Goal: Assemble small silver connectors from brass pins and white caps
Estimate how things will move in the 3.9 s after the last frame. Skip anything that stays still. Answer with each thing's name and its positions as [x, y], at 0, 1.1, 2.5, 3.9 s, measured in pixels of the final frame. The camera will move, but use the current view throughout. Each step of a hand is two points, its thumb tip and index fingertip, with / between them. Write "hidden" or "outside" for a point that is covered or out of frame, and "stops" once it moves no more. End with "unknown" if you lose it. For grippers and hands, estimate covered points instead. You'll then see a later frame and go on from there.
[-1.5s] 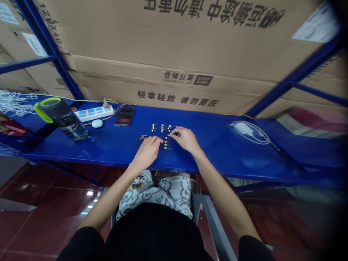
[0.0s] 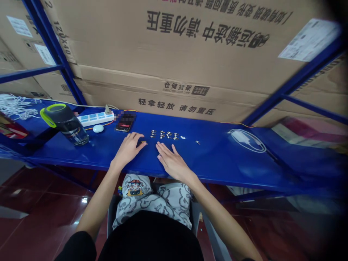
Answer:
brass pin: hidden [128, 141] [132, 142] [158, 150]
small white cap: [197, 142] [197, 142] [197, 142] [166, 153]
left hand: [144, 142]/[145, 138] [125, 141]/[127, 142] [130, 142]/[131, 142] [158, 149]/[159, 149]
right hand: [158, 157]/[155, 145] [132, 131]/[140, 124] [140, 147]/[139, 149] [166, 153]/[164, 152]

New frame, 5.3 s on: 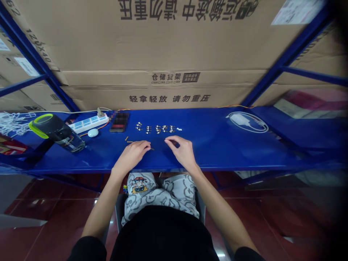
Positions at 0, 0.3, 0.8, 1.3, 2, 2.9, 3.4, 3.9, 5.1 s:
brass pin: [152, 149] [142, 139] [158, 143] [159, 145] [160, 147] stops
small white cap: [165, 141] [166, 140] [162, 143] [161, 147] [160, 148] [161, 146] [160, 148] stops
left hand: [149, 148]/[152, 147] [139, 139]/[140, 139] [155, 144]/[157, 144] [157, 144]/[159, 145] [158, 146]/[160, 147] [160, 148]/[160, 149] [160, 148]/[158, 149] [149, 148]/[158, 143] [151, 147]/[158, 143]
right hand: [166, 140]/[164, 140] [165, 142]/[164, 141] [163, 144]/[161, 143] [163, 147]/[162, 145] [161, 148]/[162, 147] [162, 146]/[162, 145] [161, 147]/[160, 149] [164, 147]/[160, 143] [168, 147]/[164, 141]

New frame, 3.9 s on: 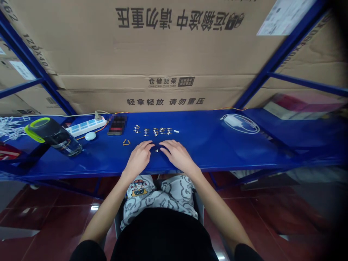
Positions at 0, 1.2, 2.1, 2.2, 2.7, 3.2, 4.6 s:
brass pin: hidden hidden [128, 142] [128, 142] [137, 143] [146, 144] [159, 143]
small white cap: hidden hidden hidden hidden hidden [173, 142] [163, 144]
left hand: [147, 150]/[156, 145] [149, 149]/[156, 145] [149, 150]/[156, 145] [149, 150]/[156, 145] [149, 148]/[152, 143] [145, 146]/[148, 140] [157, 143]/[158, 145]
right hand: [162, 149]/[158, 145] [166, 148]/[162, 143] [176, 142]/[169, 143] [173, 143]/[168, 145] [173, 142]/[170, 142] [171, 144]/[170, 142] [164, 146]/[164, 143]

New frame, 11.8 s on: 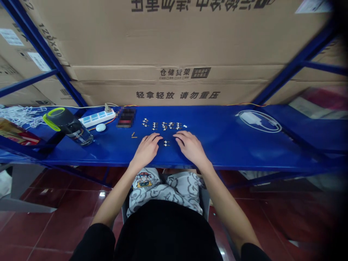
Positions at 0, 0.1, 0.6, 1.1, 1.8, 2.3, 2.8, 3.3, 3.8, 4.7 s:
brass pin: [134, 137] [134, 137] [134, 137] [134, 137] [134, 137] [142, 138] [151, 138] [152, 139] [153, 140] [166, 139]
small white cap: [186, 127] [186, 127] [186, 127] [186, 127] [186, 127] [186, 127] [185, 127] [186, 130] [186, 132] [169, 138]
left hand: [155, 143]/[163, 138] [155, 143]/[163, 138] [155, 144]/[163, 138] [155, 144]/[164, 138] [155, 142]/[159, 137] [156, 143]/[162, 137] [147, 138]/[157, 133] [147, 138]/[153, 137] [150, 139]/[151, 139] [165, 139]/[162, 137]
right hand: [177, 138]/[172, 137] [178, 139]/[173, 136] [177, 139]/[172, 136] [177, 139]/[172, 136] [177, 139]/[172, 136] [186, 133]/[181, 128] [187, 135]/[185, 127] [186, 135]/[184, 129] [190, 134]/[186, 131] [174, 138]/[170, 137]

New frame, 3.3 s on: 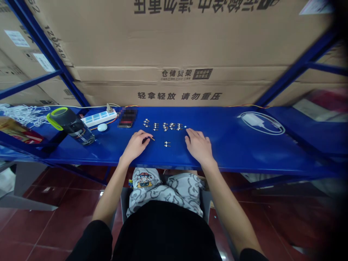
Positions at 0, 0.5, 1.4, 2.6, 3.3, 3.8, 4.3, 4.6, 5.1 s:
brass pin: [153, 139] [154, 140] [167, 140] [167, 143] [173, 137] [168, 140] stops
small white cap: [187, 131] [187, 134] [170, 139] [168, 143] [172, 137] [167, 140] stops
left hand: [149, 139]/[154, 137] [151, 140]/[152, 139] [166, 140]/[163, 138] [168, 145]/[167, 143] [161, 139]/[163, 138] [159, 142]/[163, 140] stops
right hand: [188, 136]/[185, 130] [191, 135]/[187, 132] [175, 138]/[171, 137] [170, 143]/[169, 144] [176, 137]/[173, 138] [171, 138]/[168, 140] [177, 138]/[172, 138] [179, 141]/[174, 137] [179, 140]/[174, 136]

